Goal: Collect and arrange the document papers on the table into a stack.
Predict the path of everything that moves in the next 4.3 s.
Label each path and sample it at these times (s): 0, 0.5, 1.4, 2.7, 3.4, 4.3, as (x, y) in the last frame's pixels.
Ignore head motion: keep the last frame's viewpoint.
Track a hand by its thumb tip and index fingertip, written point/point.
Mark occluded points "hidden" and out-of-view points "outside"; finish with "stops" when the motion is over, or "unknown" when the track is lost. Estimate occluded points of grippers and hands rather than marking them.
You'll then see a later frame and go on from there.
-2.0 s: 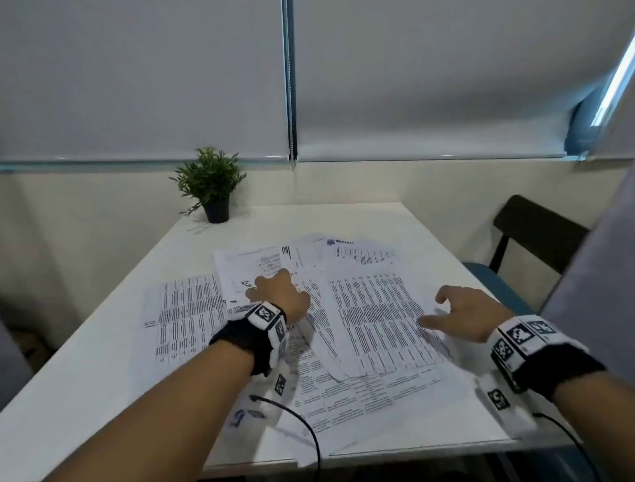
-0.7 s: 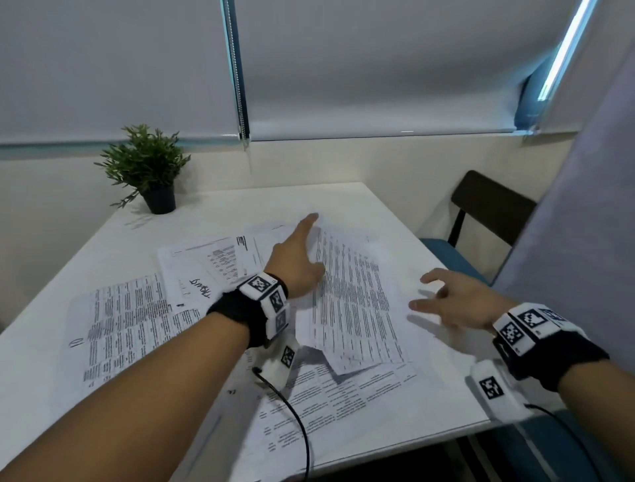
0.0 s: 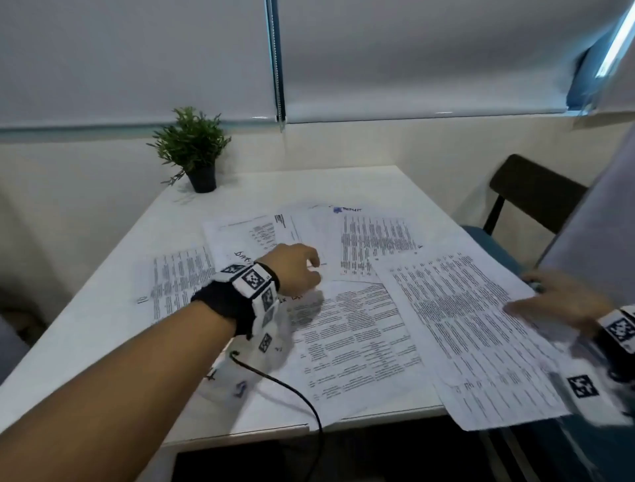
printed table sheets: (471, 328) (494, 378) (494, 378) (494, 378) hidden hidden
sheets headed Task List: (352, 343) (352, 343) (220, 256) (482, 213) (465, 320) (465, 320)
sheets marked Tasklist 5: (179, 283) (179, 283) (188, 328) (198, 306) (198, 306) (228, 363)
left hand: (321, 271)/(319, 261) (228, 322)/(205, 283) (164, 320)/(125, 264) (430, 194)/(413, 160) (316, 271)/(313, 254) (212, 343)/(191, 309)
right hand: (511, 317)/(516, 297) (309, 320)/(311, 282) (264, 176)/(270, 178) (516, 209)/(501, 207) (431, 248)/(451, 234) (298, 336)/(309, 299)

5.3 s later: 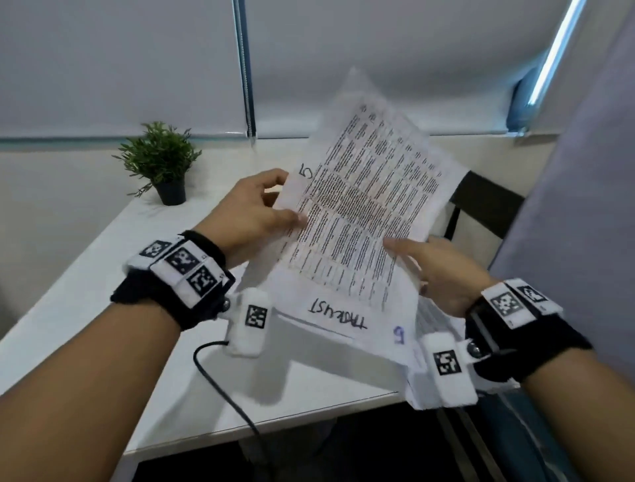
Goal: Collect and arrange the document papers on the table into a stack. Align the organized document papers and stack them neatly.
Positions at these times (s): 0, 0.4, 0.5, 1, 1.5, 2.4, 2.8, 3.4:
sheets marked Tasklist 5: (362, 219) (427, 291) (436, 314) (404, 263) (404, 263) (404, 263) (404, 263) hidden
sheets marked HR: (234, 244) (234, 244) (234, 244) (234, 244) (233, 250) (235, 261) (289, 133) (446, 315)
left hand: (306, 228)/(305, 202) (388, 306)/(355, 243) (400, 315)/(383, 278) (259, 255)/(253, 256) (221, 273)/(199, 259) (238, 233)/(234, 239) (294, 141)/(313, 124) (359, 280)/(356, 258)
right hand: (379, 239)/(391, 245) (457, 272)/(467, 255) (461, 279)/(473, 260) (319, 250)/(334, 249) (268, 274)/(283, 262) (255, 287)/(263, 278) (322, 169)/(320, 201) (466, 285)/(469, 264)

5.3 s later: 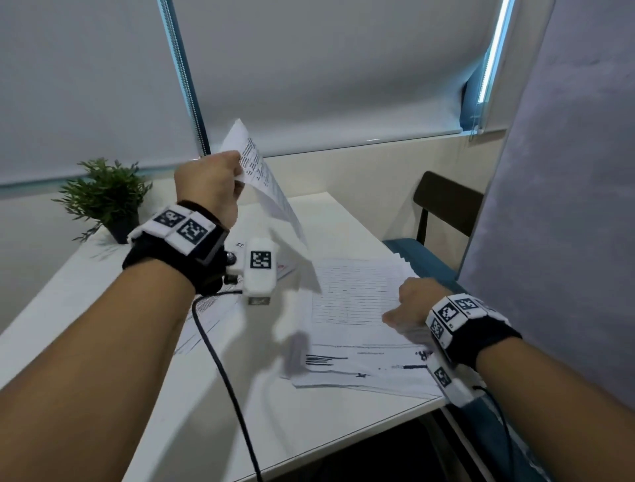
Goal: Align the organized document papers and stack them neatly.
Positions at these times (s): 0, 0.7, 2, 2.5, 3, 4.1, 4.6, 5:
printed sheet with blue logo: (266, 184) (331, 322) (285, 323) (285, 323) hidden hidden hidden hidden
printed table sheets: (213, 313) (213, 313) (181, 316) (246, 167) (347, 321) (344, 303) stops
printed table sheets: hidden hidden hidden (180, 306) (180, 306) (182, 323) (176, 312) (150, 277)
left hand: (237, 162)/(234, 155) (300, 331)/(294, 292) (151, 320)/(139, 315) (211, 214)/(194, 204) (299, 316)/(288, 305) (169, 331)/(151, 321) (135, 302)/(151, 287) (98, 264)/(112, 272)
right hand: (391, 317)/(403, 309) (362, 302)/(386, 284) (207, 333)/(230, 326) (264, 213)/(272, 237) (402, 315)/(415, 316) (218, 324)/(227, 317) (216, 316)/(239, 309) (228, 293)/(252, 296)

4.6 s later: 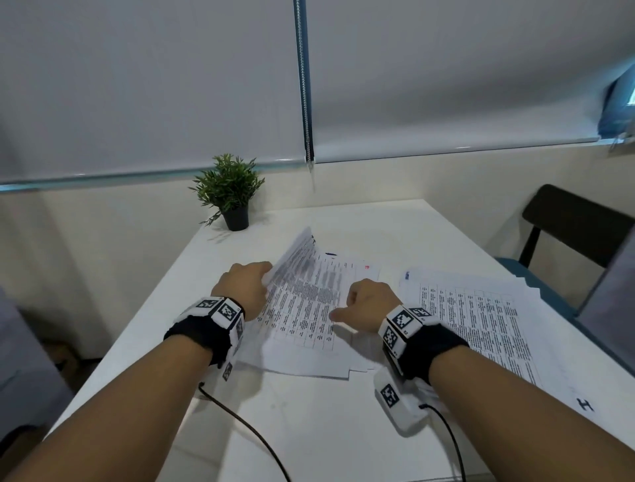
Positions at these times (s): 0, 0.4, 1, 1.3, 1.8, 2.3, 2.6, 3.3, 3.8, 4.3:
printed table sheets: (303, 303) (287, 266) (276, 249) (283, 281) (300, 255) (460, 301) (478, 331) (480, 320) (480, 320) hidden
faintly printed text sheets: hidden hidden hidden hidden hidden (285, 311) (285, 311) (292, 321) (291, 259) (470, 303)
left hand: (258, 286)/(270, 274) (241, 248)/(250, 256) (227, 247)/(236, 246) (241, 272)/(235, 284) (248, 247)/(259, 248) (402, 287)/(380, 267) (392, 296)/(387, 275) (267, 324)/(242, 300) (252, 258)/(257, 245) (400, 295)/(390, 275)
right hand: (330, 312)/(352, 309) (346, 292)/(368, 299) (330, 270)/(343, 276) (350, 280)/(357, 284) (390, 244)/(389, 256) (499, 287)/(511, 281) (536, 330)/(551, 324) (319, 332)/(334, 322) (324, 273)/(359, 274) (504, 295)/(512, 287)

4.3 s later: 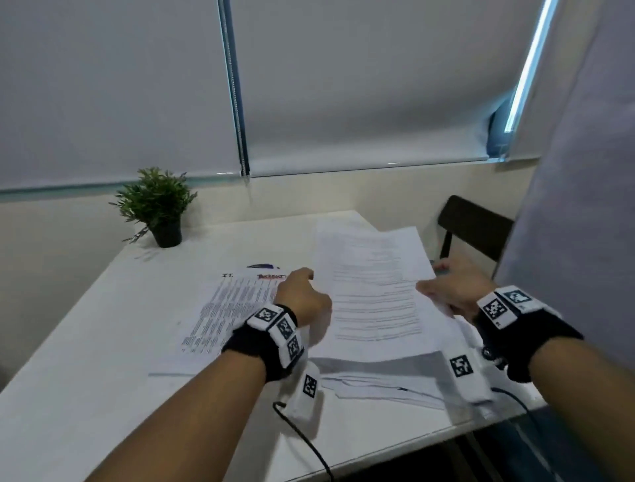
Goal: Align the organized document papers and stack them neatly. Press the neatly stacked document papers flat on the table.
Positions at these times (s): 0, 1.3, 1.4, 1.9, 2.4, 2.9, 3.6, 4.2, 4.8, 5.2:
faintly printed text sheets: (372, 293) (377, 310) (377, 310) (377, 310) (377, 310) hidden hidden hidden hidden hidden
sheets headed I.T.: (226, 316) (212, 319) (210, 298) (266, 198) (429, 191) (378, 351) (431, 370) hidden hidden hidden
papers headed Admin: hidden hidden hidden hidden (227, 312) (252, 313) (405, 309) (387, 332) (327, 331) (286, 330)
left hand: (327, 296)/(319, 278) (162, 297)/(165, 297) (165, 273)/(175, 272) (194, 228)/(196, 209) (371, 233)/(366, 205) (275, 331)/(224, 307) (392, 320)/(379, 297) (352, 310)/(313, 291) (300, 318)/(259, 286) (248, 314)/(211, 265)
right hand: (413, 288)/(419, 280) (246, 330)/(270, 321) (244, 317)/(270, 320) (303, 247)/(299, 243) (448, 249)/(419, 251) (424, 318)/(430, 300) (438, 337)/(446, 334) (382, 323)/(413, 330) (336, 326)/(360, 314) (307, 325)/(333, 313)

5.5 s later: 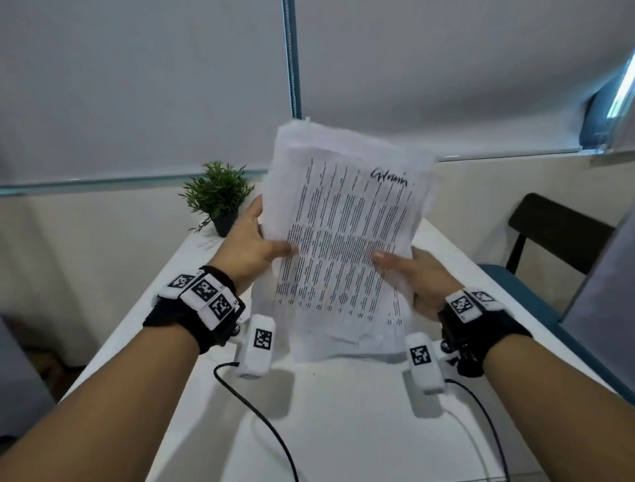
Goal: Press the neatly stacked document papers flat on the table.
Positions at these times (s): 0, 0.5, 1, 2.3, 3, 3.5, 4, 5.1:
papers headed Admin: (342, 244) (340, 259) (357, 191) (348, 254) (340, 250) (338, 250) (337, 242) (339, 282)
left hand: (295, 255)/(283, 201) (302, 236)/(266, 219) (311, 218)/(293, 191) (307, 255)/(287, 227) (298, 246)/(277, 234) (293, 266)/(284, 250) (298, 234)/(297, 214) (278, 277)/(281, 257)
right hand: (367, 253)/(378, 251) (377, 247)/(381, 234) (407, 156)/(414, 147) (390, 237)/(392, 247) (380, 243)/(387, 237) (378, 268)/(379, 252) (386, 215)/(386, 177) (406, 276)/(402, 253)

